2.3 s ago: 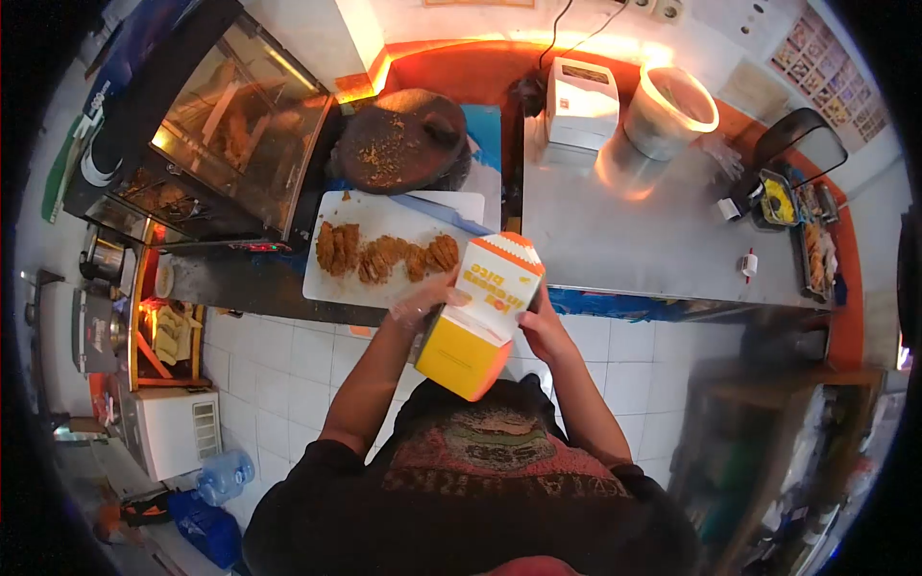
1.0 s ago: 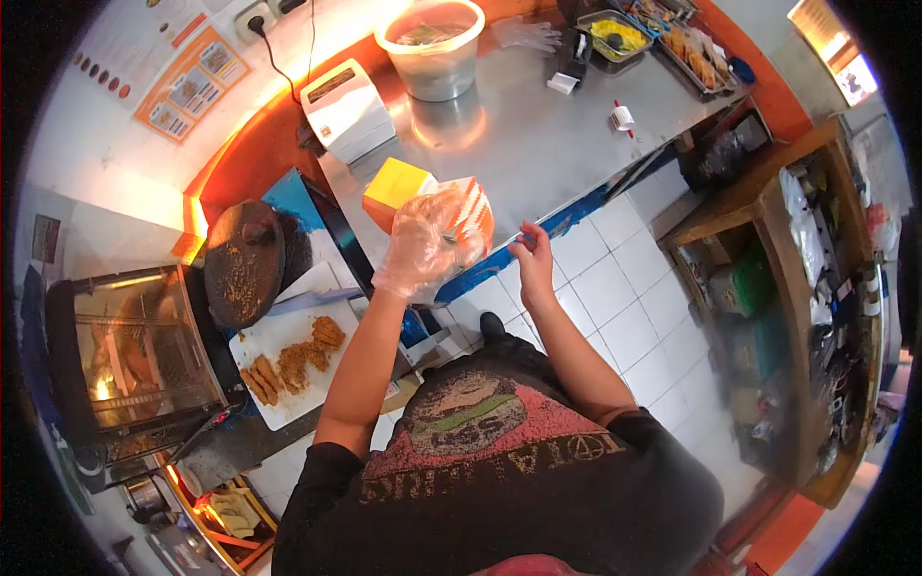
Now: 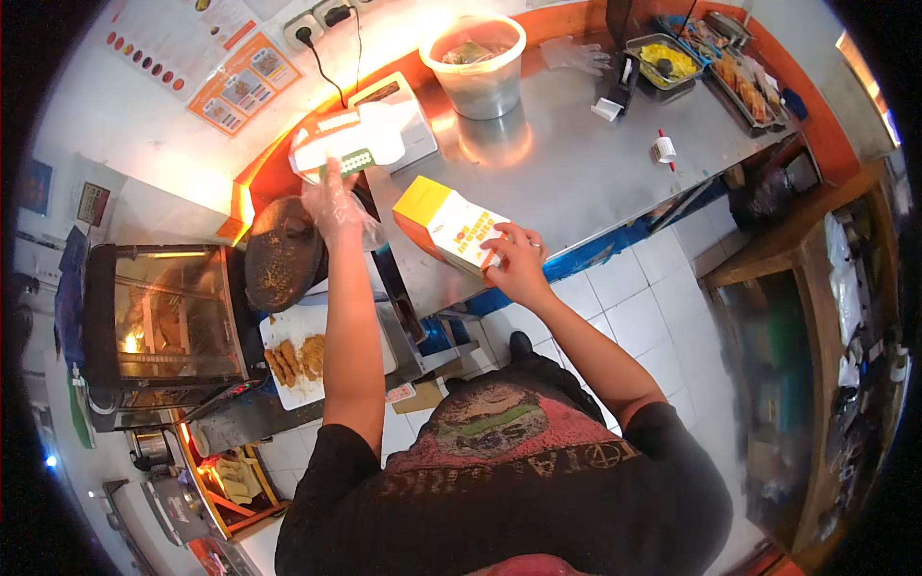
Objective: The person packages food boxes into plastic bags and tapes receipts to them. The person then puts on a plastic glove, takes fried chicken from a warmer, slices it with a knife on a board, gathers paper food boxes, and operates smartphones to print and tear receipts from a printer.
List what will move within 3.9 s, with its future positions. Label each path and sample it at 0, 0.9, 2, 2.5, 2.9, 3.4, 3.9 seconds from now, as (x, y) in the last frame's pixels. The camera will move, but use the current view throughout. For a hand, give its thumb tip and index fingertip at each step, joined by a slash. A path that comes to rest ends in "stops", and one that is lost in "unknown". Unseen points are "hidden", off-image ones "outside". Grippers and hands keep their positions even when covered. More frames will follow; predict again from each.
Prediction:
stack of yellow, white and orange paper food boxes: (451, 226) (455, 228) (505, 251) stops
single white paper food box: (346, 144) (437, 161) (437, 161) hidden hidden hidden hidden
left hand: (338, 157)/(332, 153) (416, 205)/(405, 197) (760, 471)/(767, 456) (839, 461)/(839, 458) (879, 410)/(877, 410) (882, 391)/(880, 384) (882, 386)/(880, 381)
right hand: (490, 269)/(487, 251) (521, 253)/(518, 245) (714, 490)/(711, 482) (808, 463)/(805, 459) (831, 439)/(830, 437) (831, 426)/(838, 421) (834, 422)/(840, 416)

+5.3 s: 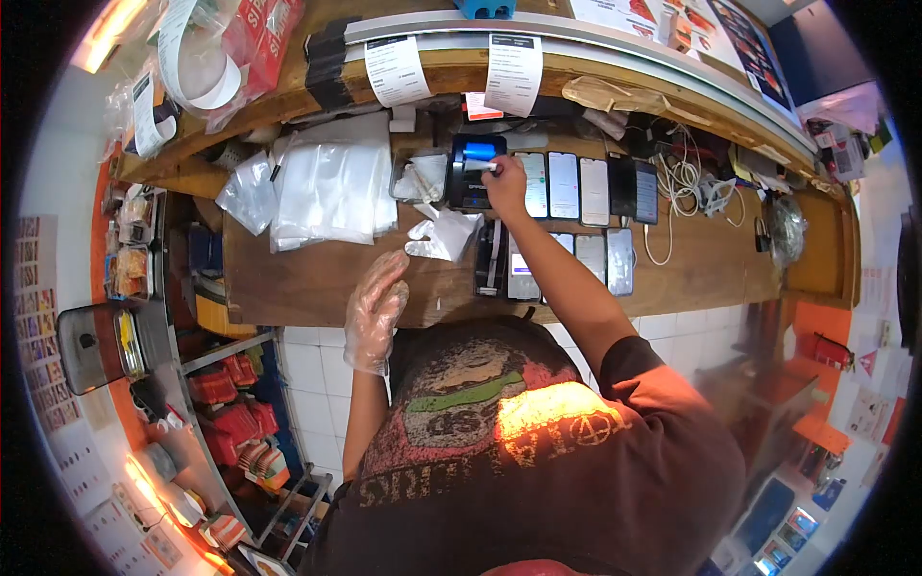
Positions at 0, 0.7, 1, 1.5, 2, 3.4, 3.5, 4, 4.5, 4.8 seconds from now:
printed paper receipt: (480, 166) (483, 145) (483, 143) (483, 138) (485, 133) (585, 92) (588, 91) (594, 93) (601, 82) (592, 97)
left hand: (407, 293)/(406, 267) (387, 310)/(389, 284) (380, 314)/(380, 287) (384, 314)/(386, 289) (390, 319)/(390, 291) (390, 297)/(384, 262) (394, 303)/(388, 267) (401, 302)/(395, 266) (405, 305)/(403, 277) (406, 304)/(405, 277)
right hand: (485, 174)/(490, 162) (490, 152)/(496, 145) (492, 146)/(498, 141) (494, 140)/(500, 134) (494, 133)/(501, 127) (630, 77)/(638, 73) (639, 70)/(645, 67) (643, 64)/(652, 65) (629, 66)/(634, 52) (621, 76)/(611, 66)

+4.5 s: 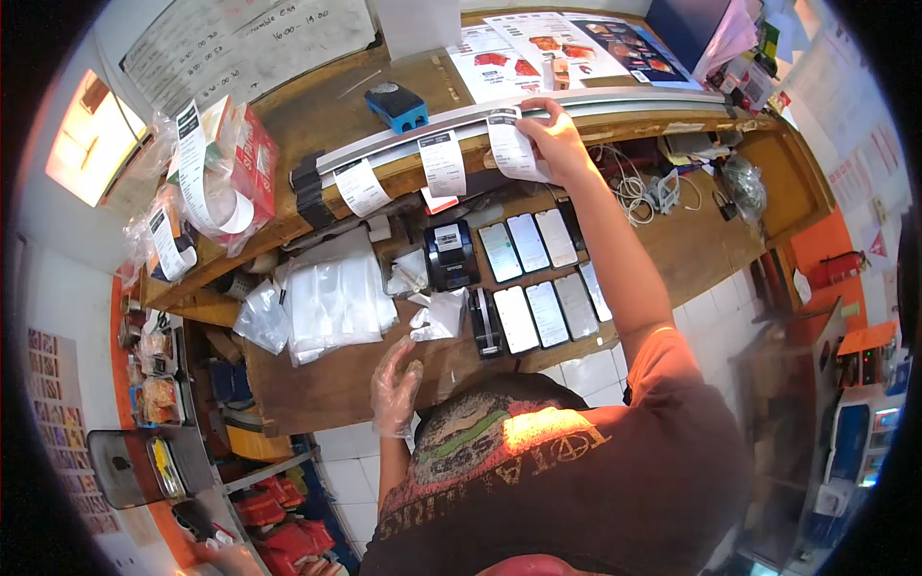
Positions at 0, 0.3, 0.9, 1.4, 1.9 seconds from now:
right hand: (518, 124)/(521, 111) (518, 134)/(510, 129) (501, 149)/(509, 123) (523, 170)/(534, 145) (454, 270)/(459, 240)

